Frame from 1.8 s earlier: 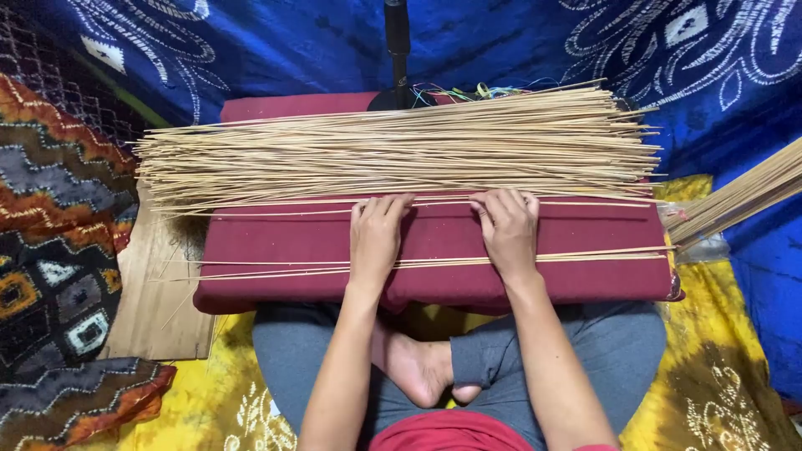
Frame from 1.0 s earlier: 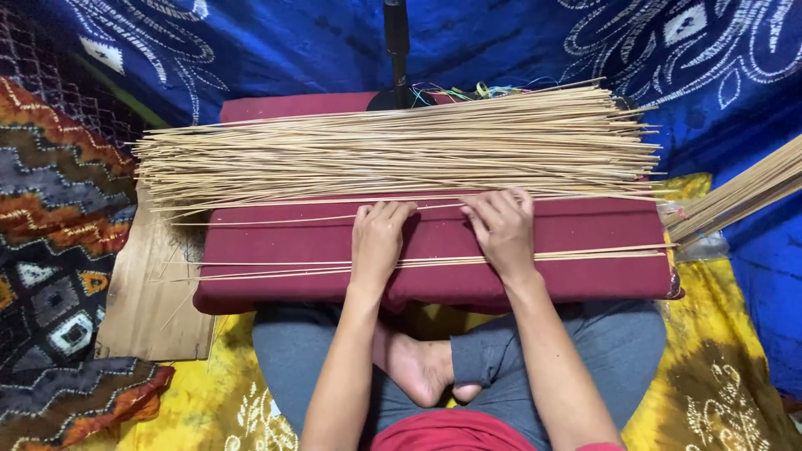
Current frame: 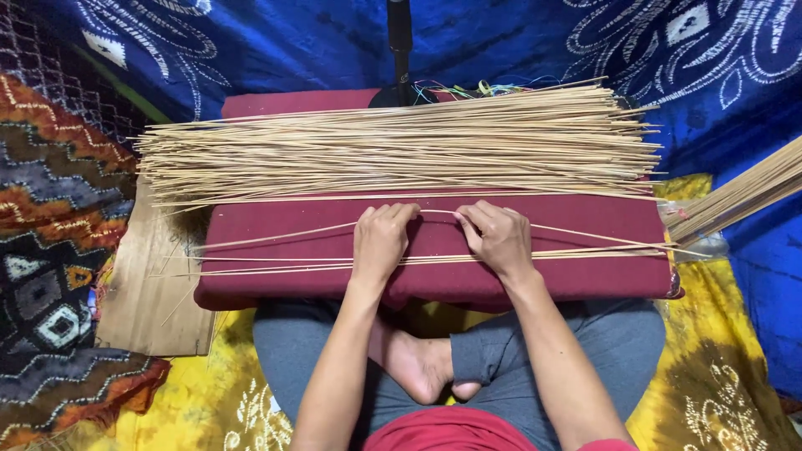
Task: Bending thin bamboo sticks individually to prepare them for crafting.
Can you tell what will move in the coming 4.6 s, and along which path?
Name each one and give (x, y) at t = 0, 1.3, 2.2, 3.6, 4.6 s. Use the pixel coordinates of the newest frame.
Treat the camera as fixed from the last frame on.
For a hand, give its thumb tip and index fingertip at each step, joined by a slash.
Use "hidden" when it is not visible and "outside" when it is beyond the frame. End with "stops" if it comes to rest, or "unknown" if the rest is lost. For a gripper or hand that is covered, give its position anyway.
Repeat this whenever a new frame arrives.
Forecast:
thin bamboo stick: (451, 213) (500, 195) (538, 200) (560, 228) (585, 231)
left hand: (401, 217)/(419, 214) (392, 208)/(410, 197) (394, 208)/(409, 198) (407, 215)/(419, 212) (413, 216)/(424, 214)
right hand: (458, 217)/(457, 216) (484, 197)/(477, 191) (493, 199)/(483, 191) (460, 216)/(459, 214) (459, 217)/(455, 214)

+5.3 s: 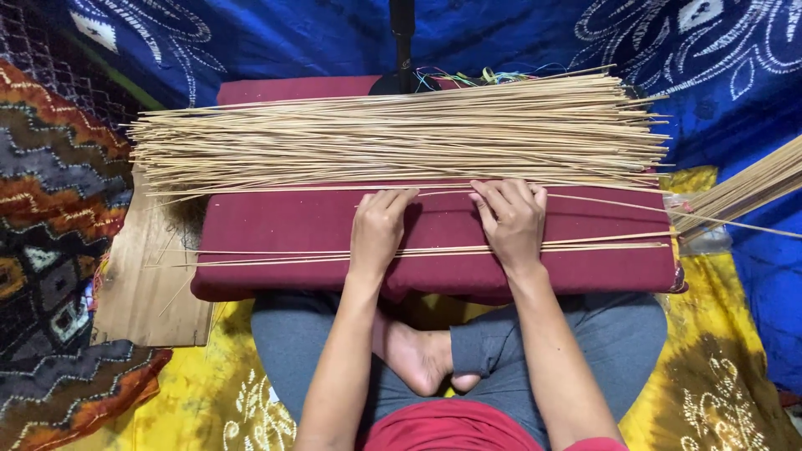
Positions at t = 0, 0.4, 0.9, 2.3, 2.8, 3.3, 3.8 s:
thin bamboo stick: (608, 202) (615, 246) (623, 220) (614, 231) (613, 234) (618, 221) (599, 218)
left hand: (400, 202)/(418, 195) (407, 206)/(424, 207) (403, 207)/(423, 199) (391, 205)/(410, 196) (386, 206)/(403, 204) (391, 210)/(412, 206) (404, 213)/(419, 207)
right hand: (473, 193)/(471, 187) (460, 213)/(454, 211) (467, 201)/(460, 195) (450, 202)/(445, 198) (444, 208)/(442, 208) (436, 211)/(434, 207) (439, 211)/(436, 211)

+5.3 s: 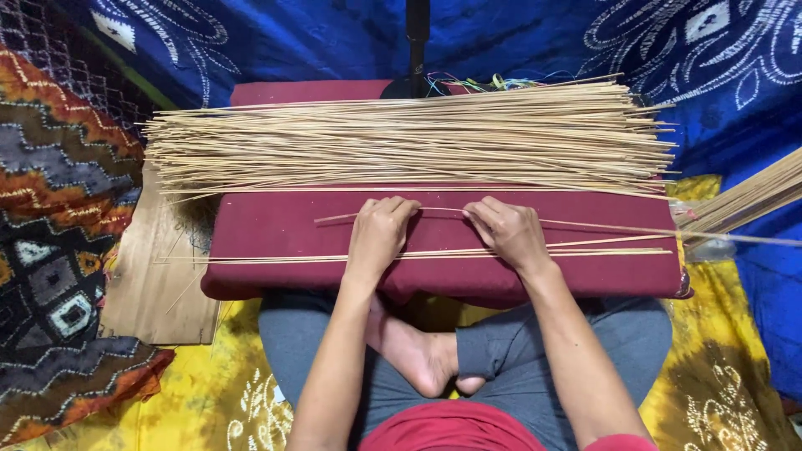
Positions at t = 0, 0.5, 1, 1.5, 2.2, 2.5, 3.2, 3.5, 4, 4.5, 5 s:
thin bamboo stick: (579, 224) (562, 217) (552, 215) (535, 222) (511, 209) (497, 212) (472, 206) (455, 212) (440, 209) (422, 203) (405, 217)
left hand: (409, 211)/(420, 210) (415, 210)/(424, 210) (426, 218)/(431, 212) (408, 207)/(416, 206) (408, 206)/(415, 205) (425, 215)/(432, 210) (407, 206)/(414, 204) (415, 213)/(425, 212) (410, 210)/(420, 211) (403, 208)/(414, 206) (426, 216)/(431, 217)

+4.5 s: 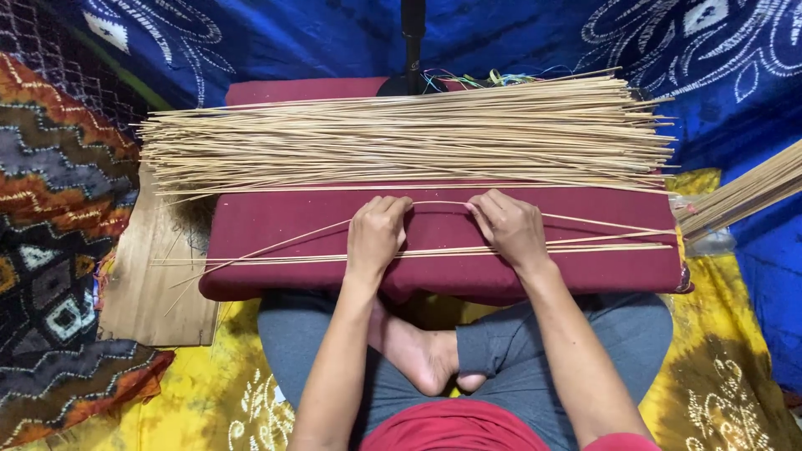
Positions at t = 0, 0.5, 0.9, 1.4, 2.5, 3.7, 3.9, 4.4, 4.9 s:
thin bamboo stick: (420, 202) (403, 216) (383, 212) (368, 214) (342, 229) (302, 229) (269, 255) (267, 234) (281, 225)
left hand: (401, 207)/(412, 205) (424, 215)/(429, 216) (405, 208)/(415, 211) (412, 209)/(422, 209) (404, 210)/(417, 211) (409, 212)/(423, 211) (401, 210)/(416, 207) (414, 212)/(424, 213) (419, 209)/(421, 200)
right hand: (471, 209)/(472, 209) (462, 216)/(460, 213) (467, 209)/(471, 211) (465, 211)/(467, 203) (468, 213)/(468, 213) (461, 213)/(459, 205) (469, 210)/(470, 211) (465, 211)/(463, 207) (493, 206)/(481, 200)

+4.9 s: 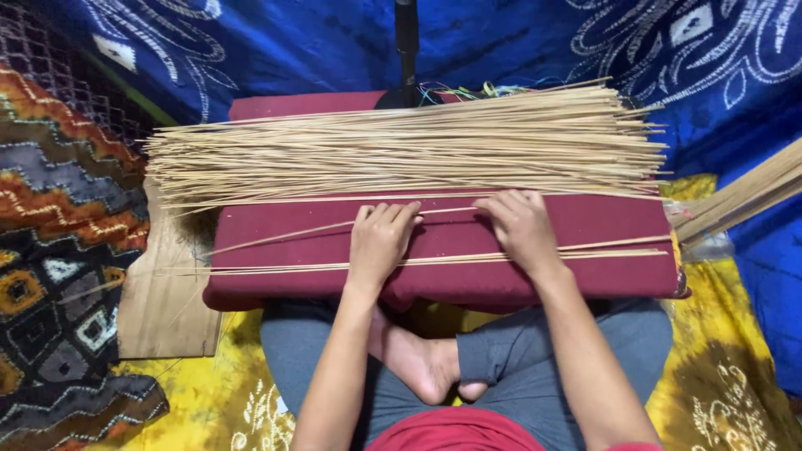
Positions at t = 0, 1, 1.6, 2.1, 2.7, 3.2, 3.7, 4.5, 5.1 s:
thin bamboo stick: (282, 237) (416, 243) (423, 257) stops
thin bamboo stick: hidden (416, 197) (416, 197) (414, 196) (412, 194) (397, 198) (304, 197) (281, 240) (293, 233)
left hand: (417, 218)/(419, 209) (411, 283)/(405, 233) (384, 261)/(381, 249) (420, 195)/(421, 191) (430, 200)/(432, 190) (457, 200)/(464, 177) (374, 207)/(378, 199) (435, 216)/(439, 217) (417, 216)/(428, 219)
right hand: (490, 214)/(478, 209) (515, 265)/(513, 238) (531, 251)/(532, 241) (501, 178)/(503, 176) (503, 184)/(504, 179) (486, 190)/(485, 194) (512, 209)/(508, 206) (478, 218)/(471, 215) (469, 222)/(463, 219)

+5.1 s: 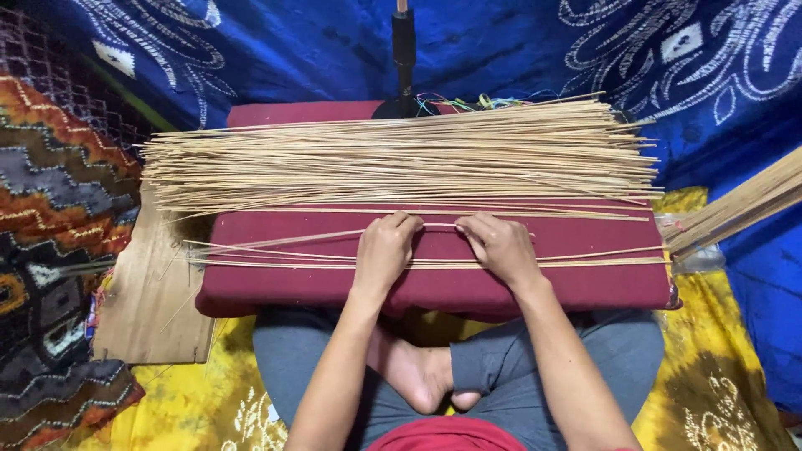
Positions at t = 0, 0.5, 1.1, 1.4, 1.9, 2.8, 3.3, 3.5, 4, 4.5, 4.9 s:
thin bamboo stick: (288, 241) (303, 233) (324, 229) (341, 233) (369, 228) (399, 225) (412, 219) (423, 226) (445, 215) (462, 223) (472, 230)
right hand: (464, 232)/(458, 229) (469, 223)/(470, 219) (480, 213)/(479, 207) (462, 231)/(464, 232) (468, 225)/(467, 219) (465, 232)/(465, 231) (476, 221)/(478, 213) (465, 231)/(464, 230) (478, 217)/(478, 210) (471, 226)/(472, 226) (464, 232)/(464, 231)

